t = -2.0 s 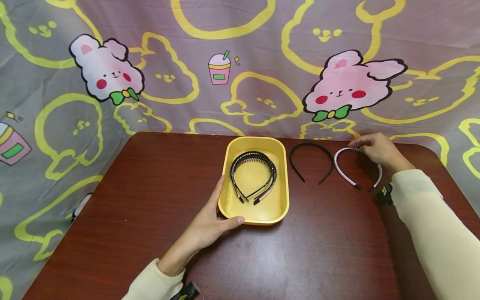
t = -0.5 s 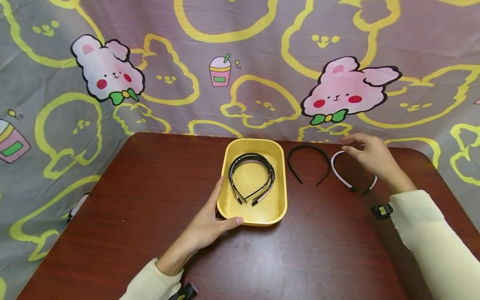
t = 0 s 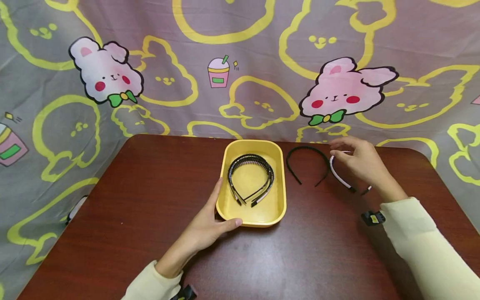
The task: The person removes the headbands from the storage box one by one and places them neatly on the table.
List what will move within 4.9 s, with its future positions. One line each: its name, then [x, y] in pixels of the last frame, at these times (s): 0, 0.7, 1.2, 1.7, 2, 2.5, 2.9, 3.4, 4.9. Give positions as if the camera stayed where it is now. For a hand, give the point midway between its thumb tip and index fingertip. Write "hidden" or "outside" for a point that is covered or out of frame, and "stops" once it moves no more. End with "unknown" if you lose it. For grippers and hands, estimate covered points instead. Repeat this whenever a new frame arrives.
right hand: [330, 149] [308, 151] [292, 152] [278, 152] [269, 152] [261, 152] [257, 153] [254, 154] [252, 156]

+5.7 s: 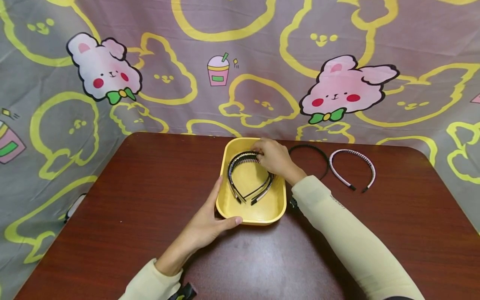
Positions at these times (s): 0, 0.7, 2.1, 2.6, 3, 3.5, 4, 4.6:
black beaded headband: [250, 173] [251, 172] [256, 165] [266, 164] [277, 164] [292, 163] [314, 164] [339, 168]
right hand: [254, 152] [255, 151] [260, 144] [270, 141] [281, 140] [296, 141] [318, 140] [340, 145]

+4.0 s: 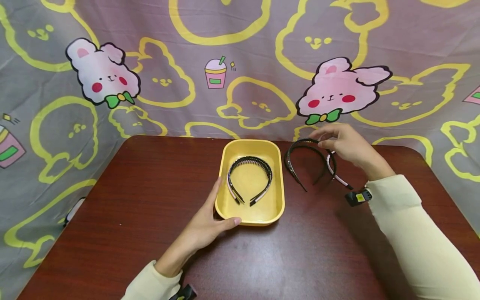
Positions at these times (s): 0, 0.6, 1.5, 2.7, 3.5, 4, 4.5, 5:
black beaded headband: [311, 164] [336, 168] [368, 174] [393, 179] [398, 179] stops
right hand: [315, 140] [337, 145] [364, 152] [393, 159] [397, 160] [395, 160] stops

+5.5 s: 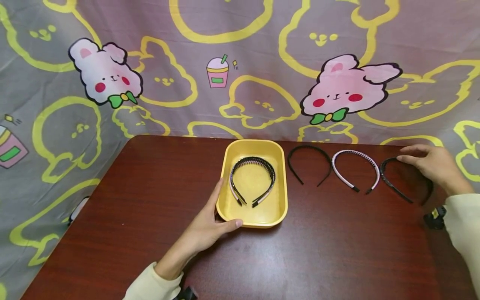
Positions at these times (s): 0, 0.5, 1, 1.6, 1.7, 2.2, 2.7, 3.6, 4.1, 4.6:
right hand: [403, 152] [386, 149] [365, 149] [323, 157] [317, 158] [291, 160] [270, 161] [255, 155] stops

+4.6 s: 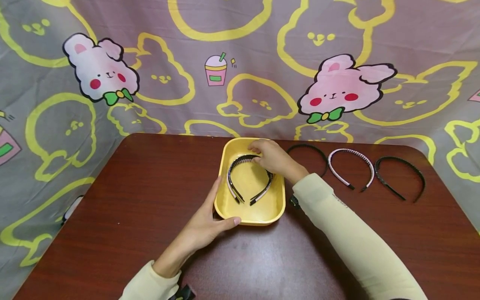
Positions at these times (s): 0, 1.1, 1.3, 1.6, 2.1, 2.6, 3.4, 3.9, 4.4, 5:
dark headband with blue beads: [250, 177] [249, 177] [249, 177] [249, 176] [249, 176] [248, 175] [253, 173] [264, 174] [288, 175] [310, 188]
right hand: [249, 155] [253, 156] [253, 157] [252, 155] [251, 154] [251, 153] [256, 150] [267, 150] [291, 151] [312, 163]

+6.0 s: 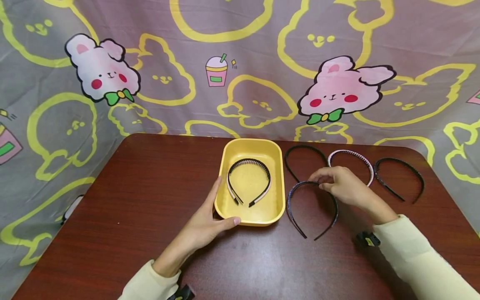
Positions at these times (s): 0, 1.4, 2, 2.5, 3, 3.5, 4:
right hand: [315, 184] [314, 184] [313, 177] [301, 169] [281, 165] [265, 161] [256, 161]

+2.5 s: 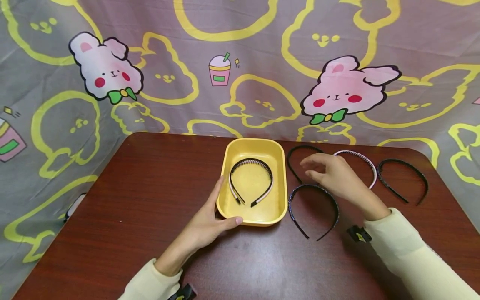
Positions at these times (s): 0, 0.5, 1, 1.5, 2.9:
right hand: [304, 169] [284, 165] [268, 161] [259, 161] [254, 160]

